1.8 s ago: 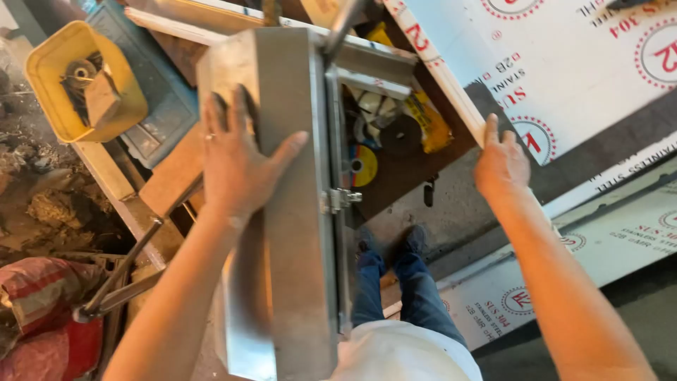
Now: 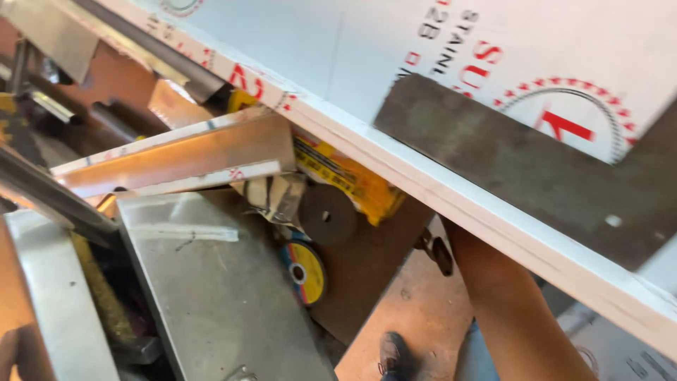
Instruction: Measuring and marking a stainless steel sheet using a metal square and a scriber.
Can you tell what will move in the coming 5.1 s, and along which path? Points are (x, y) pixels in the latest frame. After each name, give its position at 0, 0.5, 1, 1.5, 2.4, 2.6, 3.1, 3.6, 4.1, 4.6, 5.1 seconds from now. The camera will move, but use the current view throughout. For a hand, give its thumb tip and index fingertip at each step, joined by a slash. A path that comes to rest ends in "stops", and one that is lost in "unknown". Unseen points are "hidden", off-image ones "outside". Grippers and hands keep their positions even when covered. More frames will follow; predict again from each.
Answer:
right hand: (369, 182)/(371, 183) (481, 249)/(474, 248) outside outside outside outside outside outside outside outside outside

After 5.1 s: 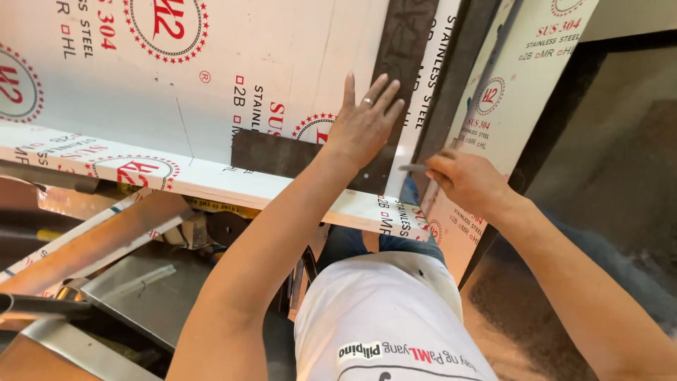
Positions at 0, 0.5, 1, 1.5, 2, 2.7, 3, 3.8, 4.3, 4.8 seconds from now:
small flat metal scriber blade: (415, 168) (393, 186) (406, 188) (392, 187) (390, 184) (441, 25) outside outside outside outside
left hand: (382, 132)/(400, 98) (359, 185)/(394, 127) (358, 189)/(393, 130) (357, 187)/(392, 129) (358, 184)/(393, 126) (363, 180)/(394, 125) (362, 183)/(394, 124) (367, 182)/(398, 123) stops
right hand: (430, 175)/(429, 167) (413, 178)/(401, 172) (417, 206)/(398, 177) (405, 198)/(394, 178) (400, 193)/(394, 174) (447, 39)/(450, 10) outside outside outside outside

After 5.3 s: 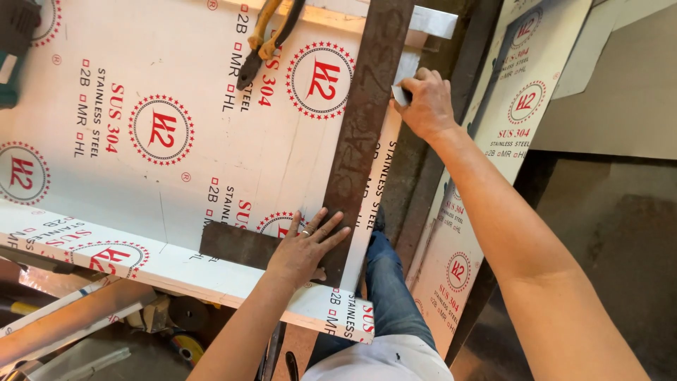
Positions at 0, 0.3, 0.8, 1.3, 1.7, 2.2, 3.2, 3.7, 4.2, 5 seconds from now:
small flat metal scriber blade: (401, 96) (393, 99) (401, 99) (408, 101) (392, 106) (413, 94) outside outside outside (372, 75)
left hand: (322, 280)/(349, 230) (320, 278)/(348, 229) (321, 278)/(350, 228) (319, 280)/(349, 229) (318, 283)/(348, 229) (313, 283)/(343, 232) (357, 233)/(347, 219) (345, 214)/(309, 202) (391, 97)/(384, 108) (389, 92)/(393, 97)
right hand: (393, 102)/(399, 90) (397, 104)/(397, 92) (394, 97)/(397, 94) (401, 99)/(404, 91) (397, 102)/(396, 95) (403, 99)/(409, 94) outside outside outside (378, 71)/(374, 67)

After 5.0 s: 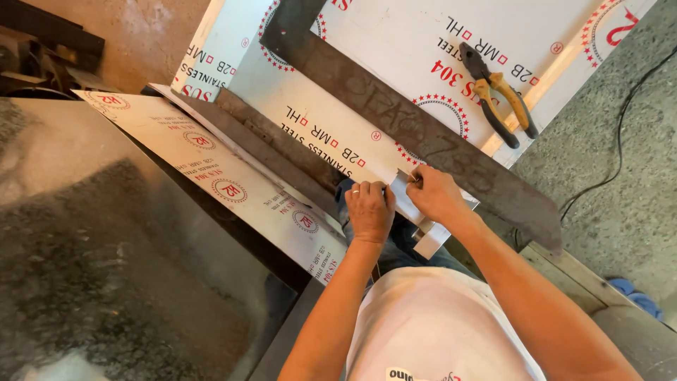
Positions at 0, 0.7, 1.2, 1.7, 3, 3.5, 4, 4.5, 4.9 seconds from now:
strip of printed protective film: (383, 182) (378, 185) (368, 181) (377, 184) (366, 182) (369, 180) (346, 173) (299, 154) (188, 113)
left hand: (388, 187)/(382, 188) (384, 188)/(377, 190) (366, 183)/(360, 187) (385, 189)/(379, 189) (364, 180)/(357, 178) (371, 183)/(363, 183) (334, 169)/(329, 173) (277, 152)/(269, 156) (173, 129)/(168, 139)
right hand: (407, 184)/(414, 182) (385, 183)/(408, 175) stops

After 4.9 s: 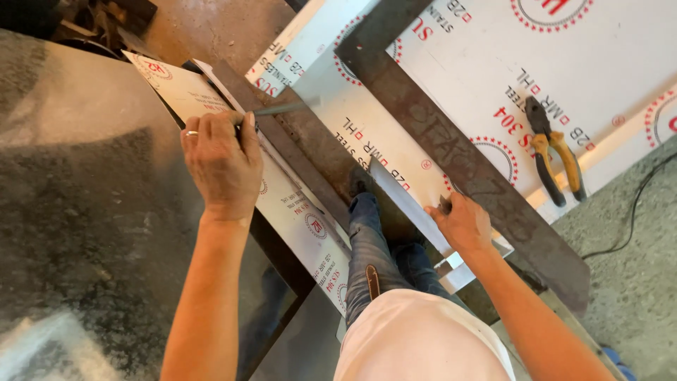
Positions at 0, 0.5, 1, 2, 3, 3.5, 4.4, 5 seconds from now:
small flat metal scriber blade: (444, 205) (379, 169) (367, 160) (377, 160) (341, 138) (335, 119) (317, 115) (315, 90)
strip of printed protective film: (277, 109) (347, 170) (350, 165) (339, 147) (337, 158) (335, 150) (310, 136) (319, 140)
left hand: (258, 121)/(252, 129) (336, 190)/(343, 181) (368, 184)/(356, 182) (343, 166)/(340, 168) (331, 137)/(340, 157) (328, 134)/(333, 143) (298, 119)/(313, 131) (311, 116)/(320, 123)
right hand: (427, 210)/(448, 208) (365, 171)/(380, 174) (362, 165)/(370, 166) (361, 144)/(362, 158) (330, 150)/(333, 153) (321, 124)/(335, 135) (304, 125)/(310, 132) (308, 102)/(315, 107)

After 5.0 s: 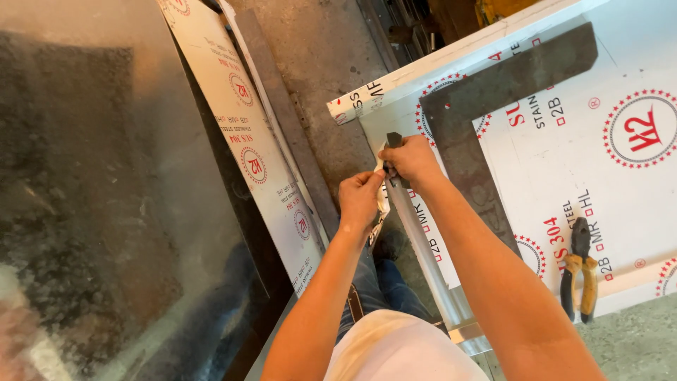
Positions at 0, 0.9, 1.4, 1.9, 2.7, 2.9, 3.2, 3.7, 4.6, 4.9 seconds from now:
small flat metal scriber blade: (394, 142) (406, 142) (397, 137) (386, 125) (380, 119) (381, 120) (385, 130) (395, 139) (383, 122) (380, 122)
strip of printed protective film: (380, 196) (350, 150) (361, 128) (360, 131) (361, 129) (360, 129) (359, 130) (354, 130) stops
left hand: (381, 170)/(385, 177) (364, 166)/(360, 168) (374, 137)/(371, 136) (373, 136)/(370, 137) (372, 139)/(370, 138) (372, 139)/(370, 138) (373, 139)/(370, 140) (364, 138)/(361, 139) (360, 145)/(358, 145) (359, 144)/(357, 143)
right hand: (381, 152)/(386, 158) (390, 146)/(389, 153) (396, 140)/(402, 143) (386, 128)/(392, 134) (381, 117)/(387, 124) (381, 118)/(388, 125) (384, 132)/(392, 139) (391, 141)/(402, 150) (384, 126)/(392, 134) (376, 125)/(387, 136)

